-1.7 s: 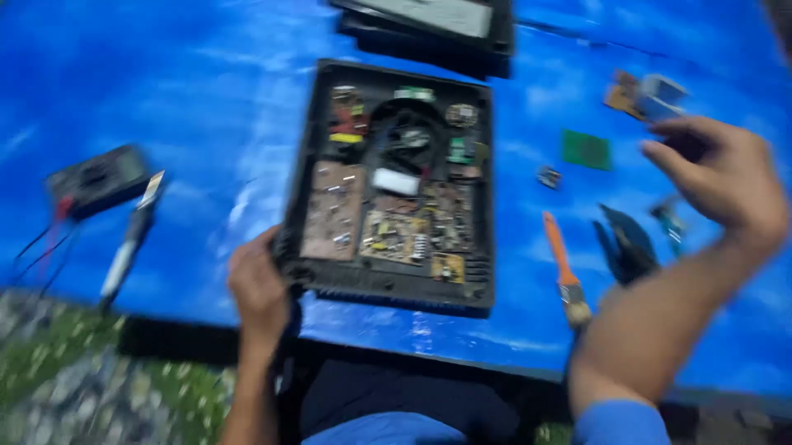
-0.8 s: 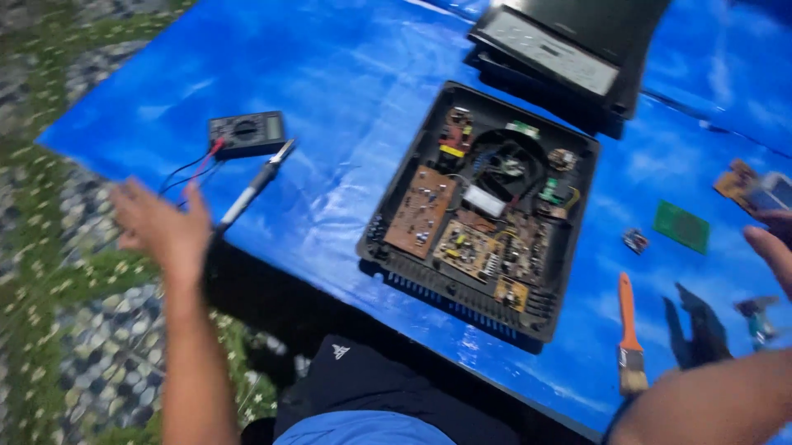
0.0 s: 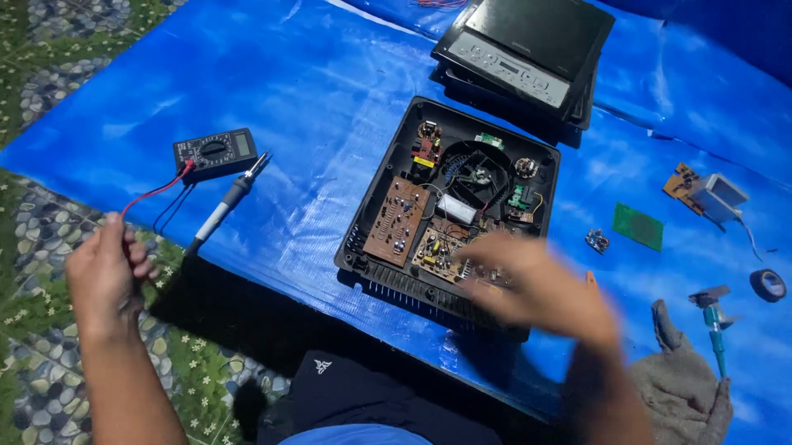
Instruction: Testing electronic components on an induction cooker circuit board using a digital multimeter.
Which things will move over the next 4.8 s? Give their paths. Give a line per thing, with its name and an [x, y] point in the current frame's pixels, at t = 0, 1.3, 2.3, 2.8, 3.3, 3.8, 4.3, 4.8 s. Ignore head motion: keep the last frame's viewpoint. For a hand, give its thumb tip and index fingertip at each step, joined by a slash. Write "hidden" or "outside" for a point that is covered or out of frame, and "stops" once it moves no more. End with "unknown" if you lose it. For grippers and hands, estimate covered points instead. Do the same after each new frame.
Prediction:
red test probe with lead: [126, 213] [208, 255] [208, 358] [233, 318] [315, 298] [311, 308] [316, 285] [275, 240]
black test probe with lead: [163, 216] [163, 216] [210, 368] [228, 314] [281, 298] [290, 309] [291, 294] [291, 252]
left hand: [110, 213]/[129, 236] [157, 268]/[216, 276] [104, 295]/[138, 342] [144, 300]/[201, 293] [352, 321]/[354, 297] [358, 320]/[362, 319] [357, 309]/[362, 288] [272, 231]/[288, 234]
right hand: [469, 288]/[458, 258] [210, 313]/[203, 313] [264, 413]/[244, 367] [307, 358]/[291, 352] [332, 309]/[317, 291] [331, 314]/[307, 298] [331, 293]/[308, 277] [348, 257]/[327, 230]

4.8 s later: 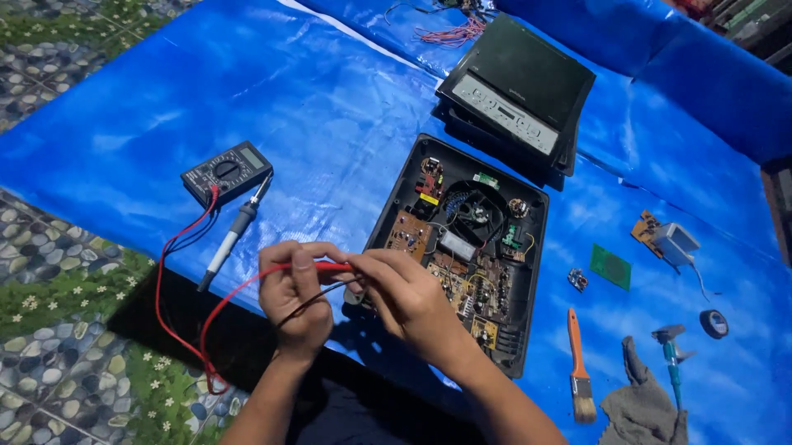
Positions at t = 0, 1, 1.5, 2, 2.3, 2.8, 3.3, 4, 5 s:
red test probe with lead: [329, 267] [396, 126] [405, 131] [413, 141] stops
black test probe with lead: [349, 281] [458, 148] [454, 145] [454, 146] [452, 150] stops
left hand: [296, 251]/[309, 255] [401, 103]/[396, 133] [417, 112]/[408, 138] [414, 126]/[413, 150] stops
right hand: [366, 282]/[350, 255] [453, 133]/[449, 136] [451, 125]/[445, 134] [450, 128]/[448, 136] [449, 132]/[446, 141] stops

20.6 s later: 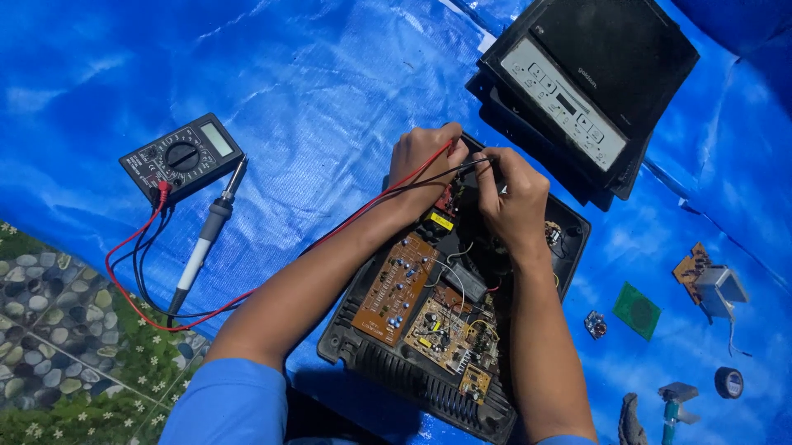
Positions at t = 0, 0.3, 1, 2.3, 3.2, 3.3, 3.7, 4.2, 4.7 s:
black test probe with lead: [480, 161] [480, 160] [481, 160] [484, 161] [484, 161] [487, 162] [491, 162] [490, 163] [492, 185]
left hand: [452, 137]/[447, 156] [452, 141]/[446, 156] [453, 138]/[447, 158] [452, 136]/[447, 157] [474, 135]/[453, 161] [470, 132]/[451, 159] [467, 126]/[449, 152] [454, 124]/[444, 140] [454, 136]/[444, 150]
right hand: [480, 154]/[478, 160] [481, 155]/[477, 161] [480, 154]/[479, 160] [484, 152]/[482, 159] [488, 152]/[485, 160] [491, 152]/[487, 161] [492, 148]/[491, 155] [497, 151]/[490, 157] [501, 175]/[493, 177]

